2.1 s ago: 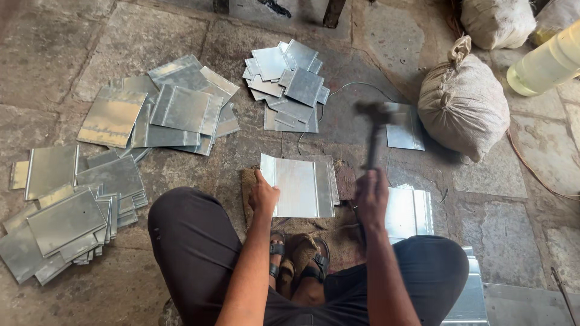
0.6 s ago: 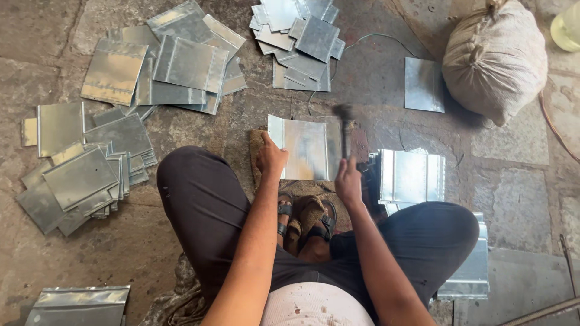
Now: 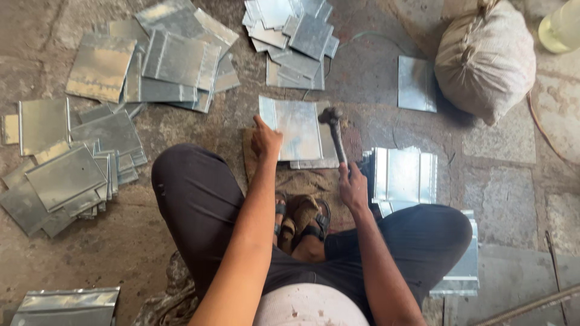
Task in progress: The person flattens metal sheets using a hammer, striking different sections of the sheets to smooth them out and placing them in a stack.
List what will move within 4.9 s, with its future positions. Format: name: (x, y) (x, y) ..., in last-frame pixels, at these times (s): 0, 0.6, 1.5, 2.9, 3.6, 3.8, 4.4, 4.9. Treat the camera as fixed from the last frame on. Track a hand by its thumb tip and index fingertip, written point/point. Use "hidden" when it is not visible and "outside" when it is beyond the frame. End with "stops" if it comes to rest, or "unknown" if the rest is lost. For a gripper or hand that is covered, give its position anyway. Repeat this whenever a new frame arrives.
dark metal hammer: (337, 139) (356, 149) (366, 152) (346, 172) (348, 170) (350, 171) (356, 166) (348, 174)
creased silver metal sheet: (294, 129) (293, 122) (291, 117) (316, 133) (301, 144) (298, 149) (301, 146) (300, 137)
left hand: (274, 132)/(257, 120) (272, 125)/(256, 114) (269, 119)/(253, 108) (282, 136)/(276, 134) (263, 151)/(264, 142) (248, 156)/(244, 140) (313, 143)/(306, 125) (307, 133)/(304, 117)
right hand: (342, 166)/(341, 174) (345, 171)/(345, 173) (354, 180)/(352, 182) (342, 172)/(335, 182) (356, 178)/(336, 183) (361, 179)/(339, 183) (350, 177)/(345, 183) (345, 196)/(343, 200)

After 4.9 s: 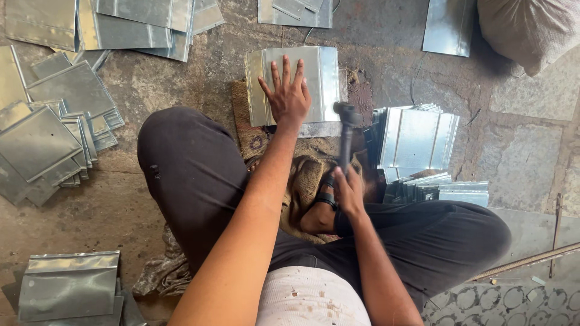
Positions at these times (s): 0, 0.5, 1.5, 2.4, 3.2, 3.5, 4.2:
dark metal hammer: (346, 141) (496, 249) (395, 117) (552, 236) (440, 178) (384, 106) (382, 104)
left hand: (303, 82)/(300, 61) (304, 84)/(304, 64) (300, 85)/(297, 59) (300, 82)/(301, 60) (302, 95)/(301, 69) (303, 94)/(304, 71) (304, 84)/(305, 75)
right hand: (340, 167)/(337, 170) (433, 231)/(414, 199) (389, 165)/(375, 173) (492, 223)/(466, 194) (392, 178)/(379, 167) (383, 150)/(370, 164) (383, 142)/(372, 159)

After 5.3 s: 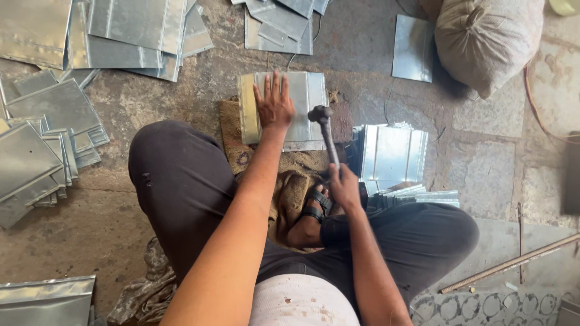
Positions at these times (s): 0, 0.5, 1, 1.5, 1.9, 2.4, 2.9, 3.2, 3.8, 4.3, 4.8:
dark metal hammer: (328, 140) (486, 193) (456, 101) (396, 76) (355, 132) (442, 147) (410, 95) (387, 134) (436, 143) (357, 100) (342, 97)
creased silver metal sheet: (283, 107) (286, 114) (289, 116) (285, 113) (285, 119) (285, 117) (285, 116) (285, 121) (287, 125) (285, 123) (288, 114)
left hand: (285, 95)/(282, 76) (289, 103)/(285, 84) (293, 105)/(290, 86) (291, 107)/(288, 89) (291, 108)/(288, 91) (291, 106)/(288, 89) (292, 110)/(288, 91) (293, 114)/(289, 95) (294, 117)/(290, 97) (297, 117)/(291, 97) (294, 104)/(290, 83)
right hand: (335, 165)/(332, 174) (423, 194)/(407, 168) (424, 149)/(397, 145) (390, 126)/(375, 136) (348, 154)/(337, 161) (405, 173)/(384, 162) (407, 142)/(383, 142) (369, 149)/(348, 150) (395, 149)/(379, 136) (358, 135)/(353, 131) (346, 132)/(345, 128)

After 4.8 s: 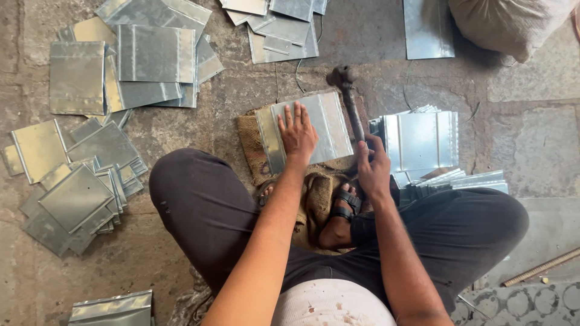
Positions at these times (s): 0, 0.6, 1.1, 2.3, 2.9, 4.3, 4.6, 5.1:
dark metal hammer: (352, 110) (377, 141) (376, 148) (483, 176) (524, 144) (387, 151) (447, 116) (349, 137)
creased silver metal sheet: (304, 132) (310, 115) (279, 108) (295, 110) (302, 110) (312, 105) stops
left hand: (309, 122)/(301, 102) (313, 102)/(296, 81) (264, 106)/(246, 112) (289, 113)/(262, 113) (294, 112)/(268, 112) (298, 107)/(274, 103) stops
right hand: (360, 145)/(360, 140) (369, 158)/(371, 163) (361, 162)/(364, 167) (430, 183)/(418, 160) (453, 166)/(440, 152) (357, 173)/(358, 173) (419, 180)/(404, 177) (358, 175)/(354, 183)

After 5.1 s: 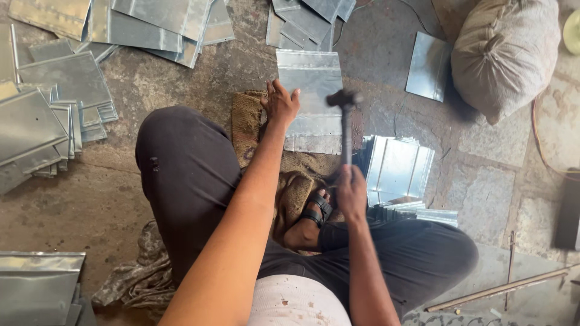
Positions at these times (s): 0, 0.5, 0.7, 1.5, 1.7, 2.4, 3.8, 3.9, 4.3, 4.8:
dark metal hammer: (346, 129) (349, 144) (376, 112) (406, 123) (351, 130) (334, 135) (347, 152) (345, 150) (346, 146) (388, 133)
creased silver metal sheet: (311, 93) (309, 91) (309, 91) (303, 95) (304, 93) (301, 93) (270, 92) (275, 96) (286, 106) (290, 109)
left hand: (298, 88)/(276, 78) (295, 89)/(272, 78) (294, 88)/(272, 77) (288, 92)/(267, 85) (289, 91)/(267, 84) (285, 91)/(266, 86) (257, 103)/(242, 108) (264, 110)/(245, 118) (299, 143)/(289, 150) (277, 112)/(236, 91)
right hand: (347, 167)/(340, 174) (347, 165)/(339, 172) (368, 157)/(356, 166) (380, 161)/(368, 168) (358, 156)/(352, 167) (340, 164)/(337, 171) (349, 167)/(335, 177) (346, 167)/(332, 177) (346, 164)/(332, 174) (370, 171)/(363, 170)

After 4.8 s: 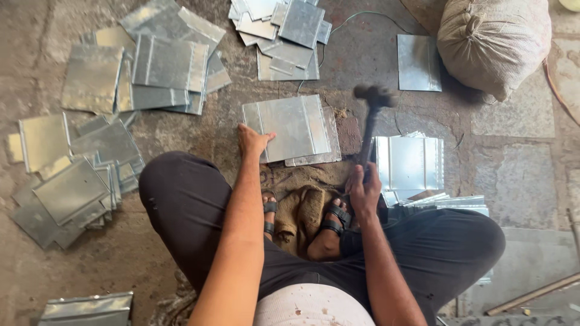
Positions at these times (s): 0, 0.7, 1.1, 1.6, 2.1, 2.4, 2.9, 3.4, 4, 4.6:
dark metal hammer: (369, 129) (389, 119) (329, 154) (362, 154) (411, 143) (318, 153) (348, 151) (388, 152) (354, 147) (327, 154)
creased silver metal sheet: (286, 129) (286, 129) (282, 128) (288, 127) (277, 121) (272, 120) (275, 120) (274, 120) (272, 119) (258, 107)
left hand: (275, 134)/(237, 124) (273, 133)/(246, 128) (270, 132)/(243, 129) (272, 128)/(243, 124) (263, 124)/(239, 124) (260, 126)/(236, 126) (261, 125)/(236, 125) (259, 125)/(233, 125) (257, 124)/(231, 126) (224, 121)/(221, 124)
right hand: (360, 167)/(356, 169) (377, 166)/(365, 173) (335, 179)/(336, 187) (348, 181)/(350, 173) (374, 185)/(362, 184) (330, 177)/(332, 185) (341, 180)/(335, 183) (360, 185)/(350, 183) (344, 179)/(341, 181) (319, 184)/(322, 191)

